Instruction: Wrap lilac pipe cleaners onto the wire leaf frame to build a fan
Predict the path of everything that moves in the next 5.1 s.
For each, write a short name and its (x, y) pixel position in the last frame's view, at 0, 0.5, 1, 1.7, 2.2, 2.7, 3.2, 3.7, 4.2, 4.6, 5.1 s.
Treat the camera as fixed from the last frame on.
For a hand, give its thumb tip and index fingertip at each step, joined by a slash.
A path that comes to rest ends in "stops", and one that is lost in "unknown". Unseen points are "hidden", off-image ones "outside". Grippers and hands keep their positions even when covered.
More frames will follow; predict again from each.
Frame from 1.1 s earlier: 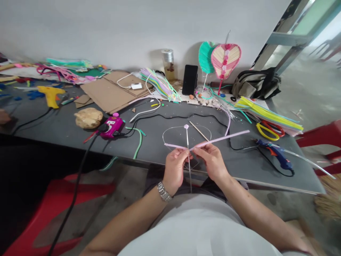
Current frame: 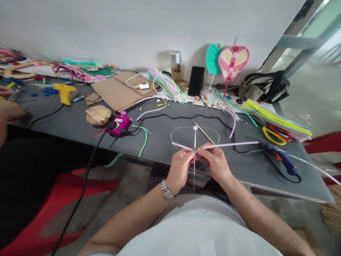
lilac pipe cleaner: (214, 146) (228, 142) (244, 162) (234, 164) (187, 171) (175, 152) (174, 156) (185, 160) (190, 162) (196, 158) (189, 154)
wire leaf frame: (195, 149) (198, 146) (209, 150) (213, 146) (217, 154) (199, 143) (201, 145) (201, 146) (204, 145) (208, 141) (205, 139)
left hand: (197, 153)/(196, 155) (201, 146)/(198, 148) (211, 153)/(207, 153) (214, 148)/(209, 147) (204, 146)/(203, 143) (204, 150)/(203, 144) (203, 148)/(202, 144) (200, 147)/(204, 148) (210, 147)/(206, 149) (214, 141)/(209, 144) (205, 139)/(205, 142)
right hand: (198, 149)/(200, 153) (212, 152)/(206, 144) (208, 147)/(199, 147) (209, 140)/(212, 141) (210, 138)/(213, 139) (210, 138)/(210, 135) (210, 138)/(211, 134) (213, 138)/(211, 133) (216, 136)/(212, 132) (216, 132)/(216, 132) (209, 144)/(211, 137)

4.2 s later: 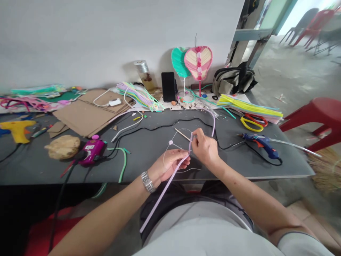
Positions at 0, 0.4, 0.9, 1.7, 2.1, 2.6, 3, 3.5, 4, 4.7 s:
lilac pipe cleaner: (174, 174) (178, 169) (171, 166) (176, 170) stops
blue hot glue gun: (261, 142) (261, 142) (261, 142) (261, 142) (261, 142) (261, 142) (260, 141) (246, 132) (205, 136) (204, 135)
thin wooden stick: (184, 136) (184, 136) (184, 136) (188, 134) (188, 135) (190, 132) stops
left hand: (190, 153)/(187, 156) (192, 146)/(189, 150) (185, 146)/(186, 148) (183, 149)/(187, 147) (183, 148)/(186, 150) (185, 147)/(184, 148) (181, 147)/(182, 149) (179, 147)/(180, 150) stops
right hand: (196, 139)/(193, 136) (195, 135)/(196, 134) (191, 149)/(192, 141) (194, 146)/(192, 146) (201, 136)/(199, 139) (276, 141)/(283, 144) (259, 140)/(264, 145) (240, 146)/(240, 141) (202, 147)/(212, 150) (203, 146)/(205, 146)

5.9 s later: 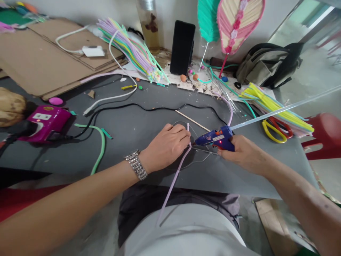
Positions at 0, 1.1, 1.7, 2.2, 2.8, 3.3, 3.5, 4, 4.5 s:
blue hot glue gun: (220, 137) (258, 130) (262, 135) stops
left hand: (189, 144)/(186, 145) (189, 143)/(185, 146) (189, 144)/(186, 147) (187, 144)/(185, 146) (188, 148)/(189, 144) stops
right hand: (217, 152)/(229, 155) (249, 139)/(254, 139) (265, 139)/(266, 139) (205, 150)/(199, 152) (204, 149)/(198, 151) (205, 149)/(196, 149) (205, 148)/(196, 149) (203, 149)/(196, 150) (202, 149)/(197, 150)

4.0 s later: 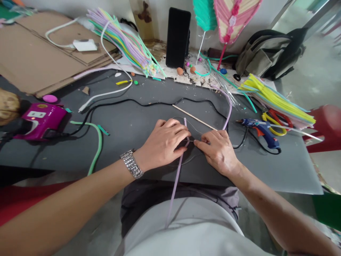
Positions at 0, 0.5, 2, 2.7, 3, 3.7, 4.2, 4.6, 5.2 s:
left hand: (185, 145)/(189, 137) (184, 145)/(188, 137) (186, 139)/(188, 139) (185, 137)/(186, 139) stops
right hand: (201, 143)/(194, 144) (200, 143)/(195, 145) (202, 144)/(197, 147) (202, 144)/(197, 147) (204, 145)/(197, 147) (203, 146)/(197, 146) (197, 154)/(188, 147) (190, 158)/(184, 154) (187, 166)/(180, 158)

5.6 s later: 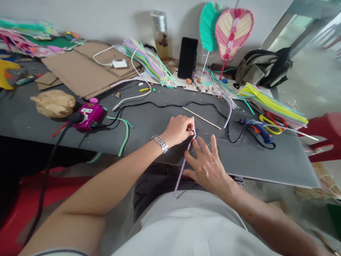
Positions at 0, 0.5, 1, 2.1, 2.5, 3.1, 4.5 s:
left hand: (190, 131)/(191, 131) (193, 139)/(194, 139) (192, 142)/(192, 142) (187, 157)/(191, 155) (186, 156)/(189, 155) (186, 154)/(192, 148) (187, 155)/(193, 150)
right hand: (183, 172)/(185, 153) (183, 167)/(186, 154) (185, 164)/(185, 158) (189, 164)/(185, 165) (190, 164)/(186, 165) (190, 164)/(186, 165) (202, 146)/(194, 143)

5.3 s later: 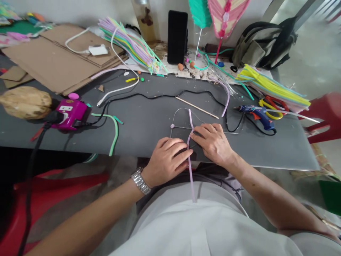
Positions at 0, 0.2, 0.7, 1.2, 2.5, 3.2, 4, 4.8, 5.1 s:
lilac pipe cleaner: (188, 150) (189, 151) (187, 149) (188, 147) (188, 141) (188, 140) (189, 145) (192, 144) (190, 146)
blue hot glue gun: (258, 114) (258, 114) (258, 114) (258, 114) (258, 114) (258, 114) (258, 114) (259, 115) (278, 107)
left hand: (188, 159)/(192, 153) (187, 159)/(191, 158) (183, 158)/(188, 159) (185, 150)/(190, 152) (184, 144)/(186, 143) (185, 144)/(187, 142) (186, 144)/(187, 147) (189, 149)/(194, 152) (186, 151)/(191, 152)
right hand: (199, 139)/(191, 137) (199, 139)/(190, 136) (198, 138)/(191, 137) (198, 139)/(191, 137) (198, 139)/(194, 141) (198, 139)/(194, 141) (198, 140)/(192, 139) (265, 112)/(269, 122) (274, 108)/(268, 113)

